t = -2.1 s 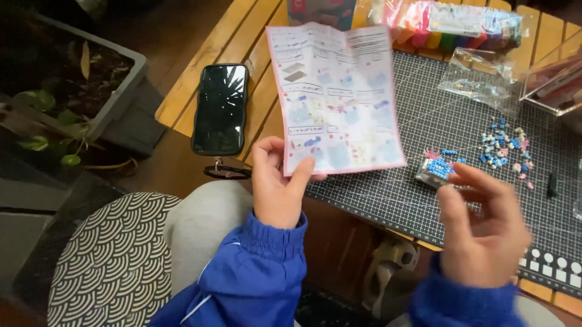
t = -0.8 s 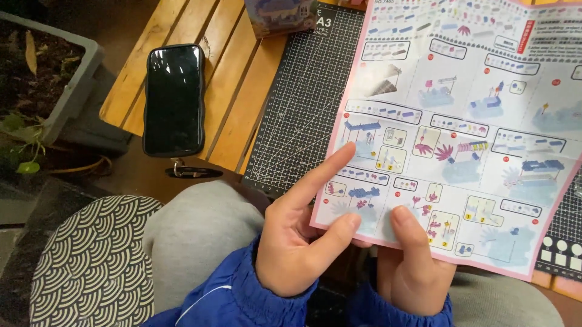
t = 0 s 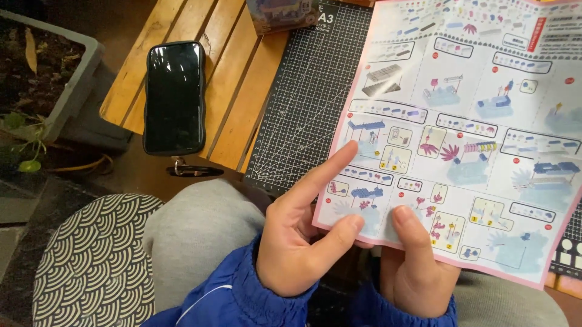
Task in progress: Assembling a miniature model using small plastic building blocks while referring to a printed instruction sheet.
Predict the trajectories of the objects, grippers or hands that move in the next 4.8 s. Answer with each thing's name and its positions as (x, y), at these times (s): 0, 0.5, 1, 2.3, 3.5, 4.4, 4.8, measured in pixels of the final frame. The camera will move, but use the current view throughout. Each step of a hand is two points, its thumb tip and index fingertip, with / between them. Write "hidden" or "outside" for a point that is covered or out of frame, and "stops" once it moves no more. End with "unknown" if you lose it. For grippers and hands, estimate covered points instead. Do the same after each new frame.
pink-bordered instruction sheet: (462, 136) (466, 137) (465, 136) (467, 138) (335, 109) (344, 94) (343, 90)
tiny blue building brick: hidden hidden hidden hidden (452, 141) (431, 132) (435, 129)
left hand: (360, 218)/(353, 149) (359, 218)/(353, 151) (359, 219)/(352, 151) (358, 219)/(351, 151) (288, 159)/(277, 117) (293, 152)/(283, 111) (291, 152)/(283, 111)
right hand: (401, 211)/(455, 163) (401, 213)/(455, 169) (399, 213)/(445, 168) (398, 216)/(444, 171) (457, 147)/(459, 135) (441, 135)/(441, 120) (440, 135)/(444, 120)

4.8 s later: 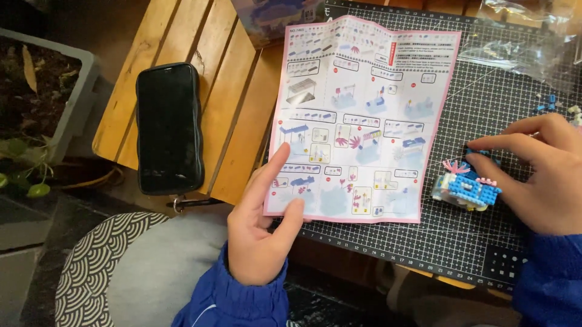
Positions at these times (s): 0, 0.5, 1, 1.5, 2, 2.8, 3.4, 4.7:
pink-bordered instruction sheet: (358, 124) (358, 124) (357, 124) (343, 125) stops
tiny blue building brick: (467, 150) (496, 150) (507, 184) (511, 195) (495, 193) (506, 199) (513, 193) hidden
left hand: (299, 201)/(287, 152) (300, 202)/(287, 153) (304, 201)/(287, 152) (298, 193)/(272, 147) (468, 268)/(486, 217) (459, 266)/(479, 216) (463, 267)/(481, 216) (461, 246)/(477, 219)
right hand: (474, 157)/(478, 139) (501, 159)/(506, 144) (513, 199)/(517, 175) (513, 206)/(520, 184) (500, 207)/(506, 185) (510, 216)/(509, 191) (521, 200)/(523, 184) unknown

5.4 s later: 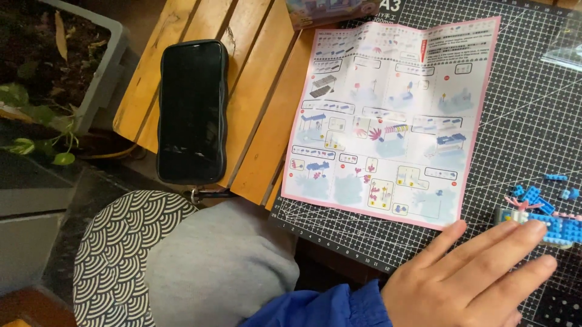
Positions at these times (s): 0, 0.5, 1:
pink-bordered instruction sheet: (386, 123) (386, 123) (353, 157)
left hand: (522, 312)/(548, 257) (317, 192)/(265, 152) (302, 251)/(249, 183)

